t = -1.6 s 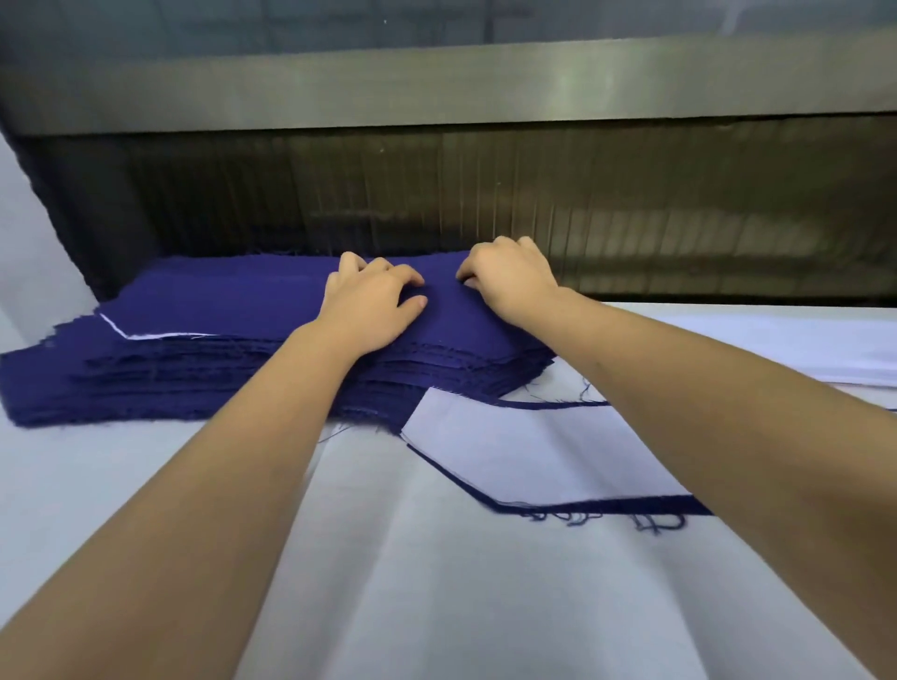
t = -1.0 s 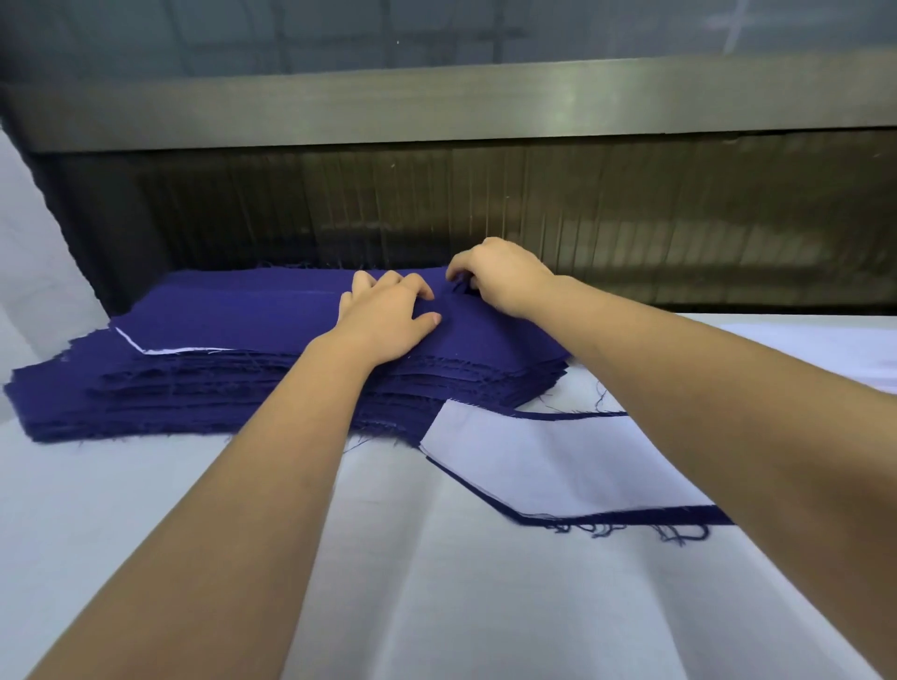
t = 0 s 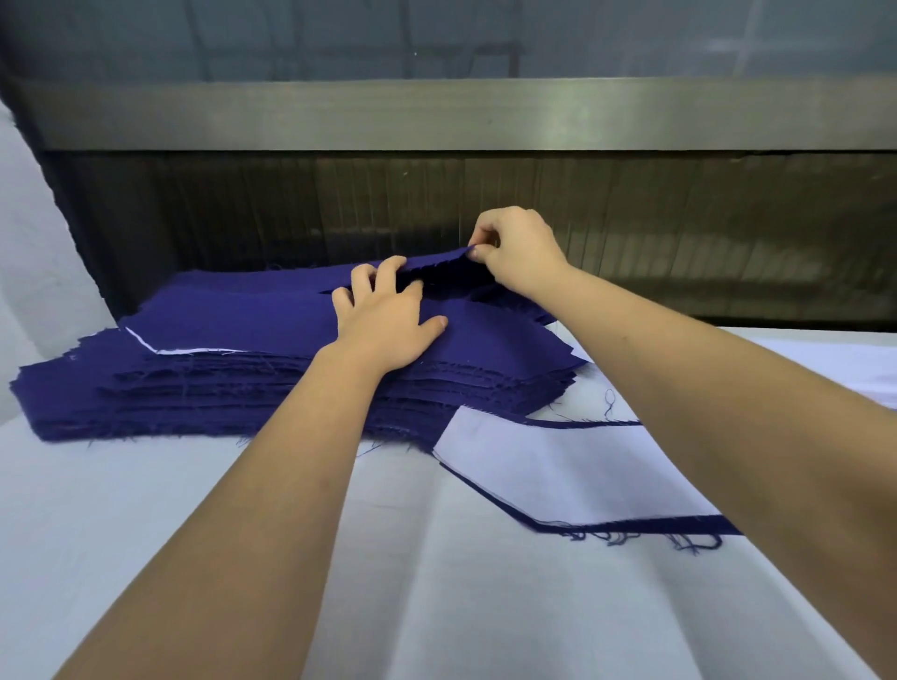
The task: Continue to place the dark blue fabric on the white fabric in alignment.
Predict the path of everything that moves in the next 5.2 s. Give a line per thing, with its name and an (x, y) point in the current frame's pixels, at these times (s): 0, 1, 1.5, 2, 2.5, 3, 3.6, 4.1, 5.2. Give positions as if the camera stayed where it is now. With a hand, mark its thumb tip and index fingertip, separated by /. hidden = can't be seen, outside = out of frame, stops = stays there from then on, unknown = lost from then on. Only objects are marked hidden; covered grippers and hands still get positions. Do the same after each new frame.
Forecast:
dark blue fabric piece: (350, 276) (549, 309) (672, 404) (703, 419) (769, 480) (759, 475) (765, 471) (762, 491) (758, 486)
left hand: (444, 314)/(420, 283) (442, 318)/(464, 312) (452, 397)/(491, 375) (430, 374)/(450, 359) (453, 415)/(498, 398) (444, 359)/(470, 341) (456, 378)/(518, 349) (455, 414)/(501, 378) (462, 421)/(495, 421)
right hand: (470, 246)/(472, 251) (754, 313)/(756, 314) outside/(882, 405) outside outside outside outside outside outside

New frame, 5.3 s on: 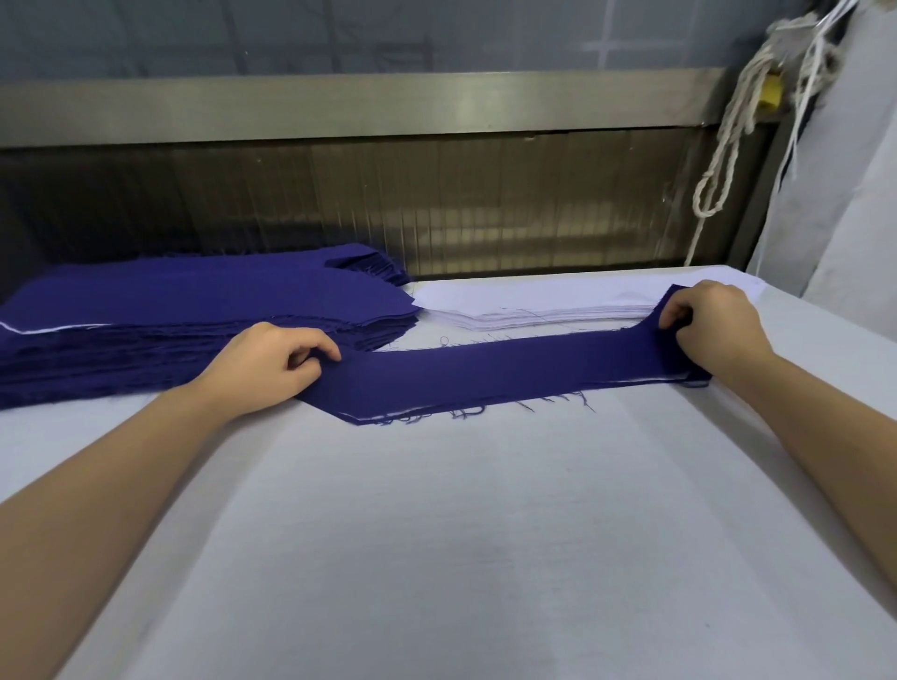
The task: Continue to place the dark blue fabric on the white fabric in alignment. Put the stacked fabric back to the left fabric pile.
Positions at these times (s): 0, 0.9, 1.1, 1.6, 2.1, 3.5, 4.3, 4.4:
dark blue fabric piece: (498, 369) (502, 370) (501, 370) (495, 377) (492, 369) (445, 326) (277, 299) (257, 302)
layered white and blue fabric: (505, 398) hidden hidden hidden (494, 337) hidden hidden hidden
left hand: (312, 360)/(337, 359) (332, 369)/(337, 362) (345, 376)/(355, 343) (342, 392)/(347, 371) (323, 375)/(324, 364) (255, 292)/(239, 245) (33, 293)/(42, 256) (10, 296)/(18, 265)
right hand: (702, 323)/(667, 325) (690, 334)/(667, 338) (686, 328)/(674, 331) (668, 336)/(666, 330) (658, 333)/(654, 324) (611, 323)/(618, 327) (420, 273)/(417, 275) (399, 272)/(397, 272)

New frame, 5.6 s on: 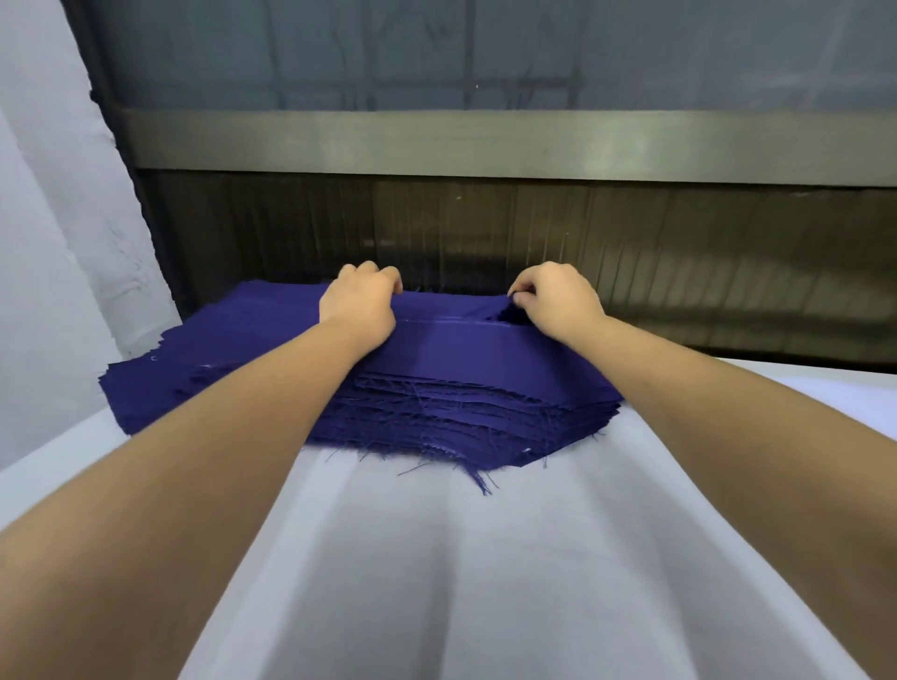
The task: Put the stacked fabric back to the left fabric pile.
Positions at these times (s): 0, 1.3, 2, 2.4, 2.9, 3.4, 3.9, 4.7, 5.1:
dark blue fabric piece: (413, 303) (419, 296) (410, 264) (445, 272) (615, 369) (713, 453) (747, 480) (777, 526) (812, 525)
left hand: (379, 299)/(395, 280) (452, 293)/(452, 291) (361, 276)/(362, 267) (352, 259)/(349, 254) (477, 347)/(483, 338) (568, 446)/(573, 435) (568, 475)/(570, 477) (637, 489)/(645, 467) (659, 471)/(649, 460)
right hand: (517, 290)/(508, 293) (488, 280)/(483, 283) (517, 220)/(504, 224) (620, 246)/(608, 247) (834, 394)/(826, 401) outside outside outside (814, 436)/(791, 398)

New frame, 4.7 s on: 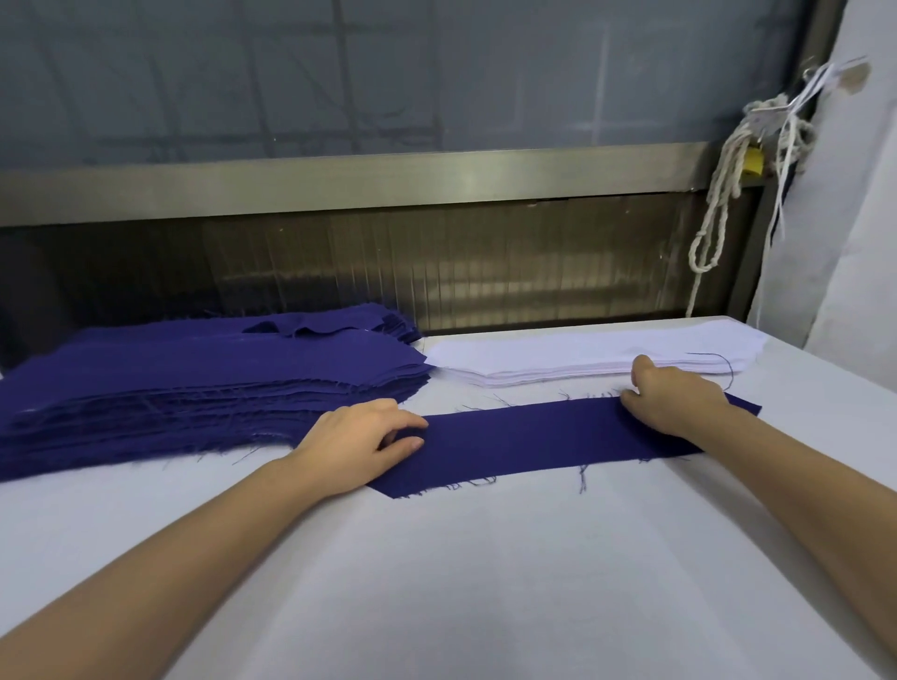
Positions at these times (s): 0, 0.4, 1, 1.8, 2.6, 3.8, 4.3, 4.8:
dark blue fabric piece: (533, 437) (561, 440) stops
white fabric piece: (596, 349) (596, 349) (597, 346) (606, 343) (531, 382) (532, 400) (543, 422) (541, 422)
left hand: (421, 430)/(434, 416) (440, 415)/(441, 411) (450, 389)/(455, 389) (445, 328)/(457, 327) (377, 392)/(384, 369) (370, 407)/(381, 401) (386, 433)/(395, 435) (376, 434)/(388, 432)
right hand: (626, 382)/(645, 378) (546, 370)/(536, 348) (491, 353)/(494, 363) (521, 332)/(506, 321) (662, 371)/(646, 370) (695, 387)/(677, 373) (711, 389)/(682, 384) (710, 393)/(682, 391)

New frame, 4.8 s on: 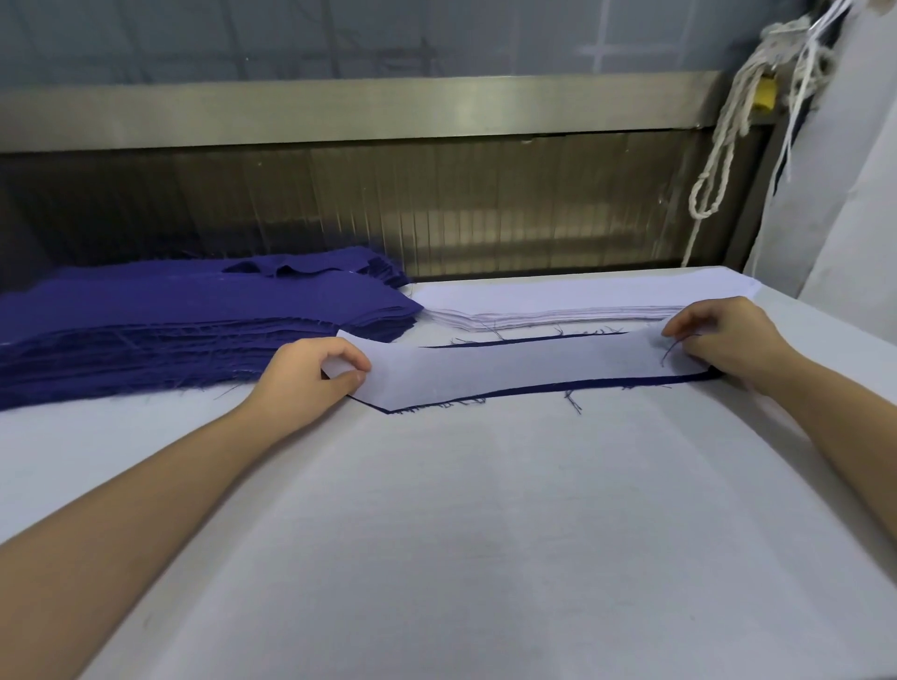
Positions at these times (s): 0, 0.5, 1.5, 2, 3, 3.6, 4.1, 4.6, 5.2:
white fabric piece: (582, 293) (582, 293) (582, 293) (582, 293) (596, 271) (549, 278) (546, 304) (528, 331) (516, 349)
left hand: (358, 373)/(370, 370) (358, 375)/(370, 373) (346, 363)/(352, 356) (411, 319)/(411, 306) (466, 285)/(469, 288) (436, 271)/(438, 277) (402, 308)/(406, 310) (391, 330)/(393, 324) (346, 355)/(372, 357)
right hand: (696, 337)/(668, 335) (701, 339)/(669, 336) (667, 335)/(661, 343) (537, 304)/(529, 287) (495, 285)/(492, 288) (566, 274)/(547, 273) (587, 301)/(579, 300) (615, 294)/(598, 300) (661, 326)/(648, 309)

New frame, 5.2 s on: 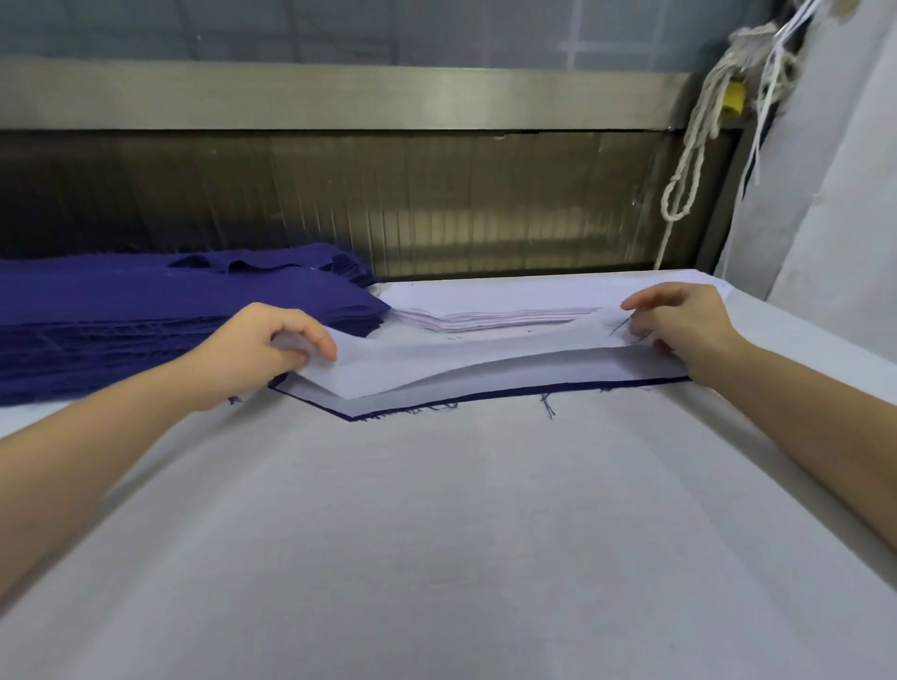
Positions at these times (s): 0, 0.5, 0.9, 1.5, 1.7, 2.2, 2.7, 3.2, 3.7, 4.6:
white fabric piece: (484, 349) (488, 362) (494, 365) stops
dark blue fabric piece: (175, 262) (175, 262) (175, 262) (175, 262) (175, 262) (175, 262) (175, 262) (175, 262) (175, 262) (162, 250)
left hand: (303, 357)/(331, 359) (301, 368)/(324, 368) (318, 374)/(341, 378) (310, 375)/(339, 382) (310, 375)/(340, 384) (310, 376)/(339, 385) (308, 382)/(336, 390) (305, 372)/(323, 372) (276, 287)/(288, 272) (229, 234)/(226, 229)
right hand: (635, 327)/(622, 310) (640, 333)/(620, 324) (673, 335)/(635, 330) (676, 328)/(640, 330) (674, 328)/(640, 330) (669, 331)/(641, 336) (665, 338)/(641, 343) (667, 324)/(655, 339) (515, 301)/(501, 305) (305, 241)/(295, 242)

